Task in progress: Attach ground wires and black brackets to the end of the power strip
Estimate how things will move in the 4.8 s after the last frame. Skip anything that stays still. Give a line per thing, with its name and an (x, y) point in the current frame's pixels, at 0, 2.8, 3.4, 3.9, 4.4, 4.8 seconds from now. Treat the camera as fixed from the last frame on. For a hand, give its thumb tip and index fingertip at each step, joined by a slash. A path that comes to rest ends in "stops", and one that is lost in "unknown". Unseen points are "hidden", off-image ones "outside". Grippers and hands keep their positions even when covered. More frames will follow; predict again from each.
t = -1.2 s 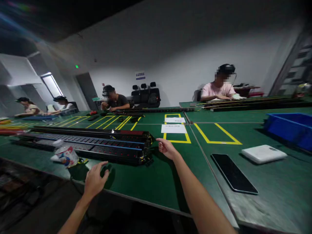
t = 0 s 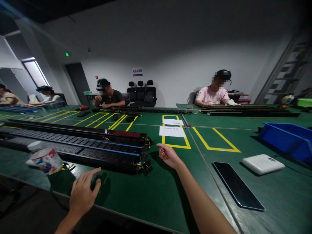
black metal bracket: (146, 169) (176, 154) (161, 147) (161, 147) hidden hidden
black metal bracket: hidden (144, 154) (143, 152) (170, 149) (179, 151) (180, 151)
left hand: (98, 178)/(100, 170) (138, 190)/(144, 196) (139, 189)/(145, 196) (143, 183)/(146, 198) stops
right hand: (159, 144)/(158, 145) (179, 156)/(184, 152) (143, 155)/(142, 150) (169, 145)/(172, 143) (179, 146)/(180, 146) (181, 147)/(181, 147)

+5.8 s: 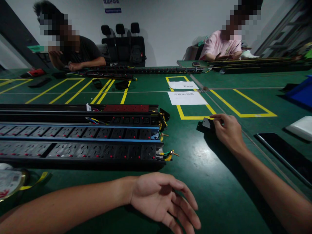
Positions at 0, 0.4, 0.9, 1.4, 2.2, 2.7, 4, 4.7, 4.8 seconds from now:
black end cap with holes: (165, 115) (165, 115) (165, 115) (165, 115) (165, 115) (165, 115) (165, 115) (179, 111) (179, 111)
short yellow-green ground wire: (161, 137) (161, 137) (161, 137) (161, 137) (159, 132) (160, 134) (195, 135) stops
long brass screw: (175, 154) (175, 154) (167, 150) (178, 135) hidden hidden hidden hidden hidden
left hand: (176, 184)/(192, 211) (181, 203)/(193, 210) (177, 199)/(193, 210) (177, 198)/(190, 209) (177, 193)/(190, 210) (177, 191)/(191, 210) (198, 231)/(187, 224) (189, 224)/(212, 215) (188, 221)/(212, 213)
right hand: (215, 119)/(210, 118) (183, 139)/(177, 139) (164, 147)/(165, 151) (179, 134)/(179, 137) (159, 133)/(164, 136) (159, 134)/(165, 138) (200, 134)/(200, 136) (181, 109)/(182, 113) (181, 111)/(182, 114)

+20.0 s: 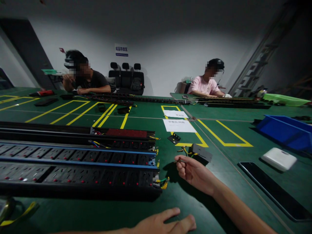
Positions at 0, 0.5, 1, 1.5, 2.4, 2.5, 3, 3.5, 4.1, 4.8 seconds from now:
long brass screw: (180, 162) (180, 161) (180, 162) (179, 162) (178, 162) (177, 161) (170, 167) (167, 173) (167, 173) (164, 172)
right hand: (179, 157)/(177, 158) (178, 158)/(176, 158) (179, 158)/(176, 159) (179, 158)/(177, 160) (179, 161)/(176, 159) (178, 164)/(175, 159) (171, 168)/(166, 165) (166, 171)/(165, 170) (166, 171)/(167, 170) (166, 173)/(162, 173)

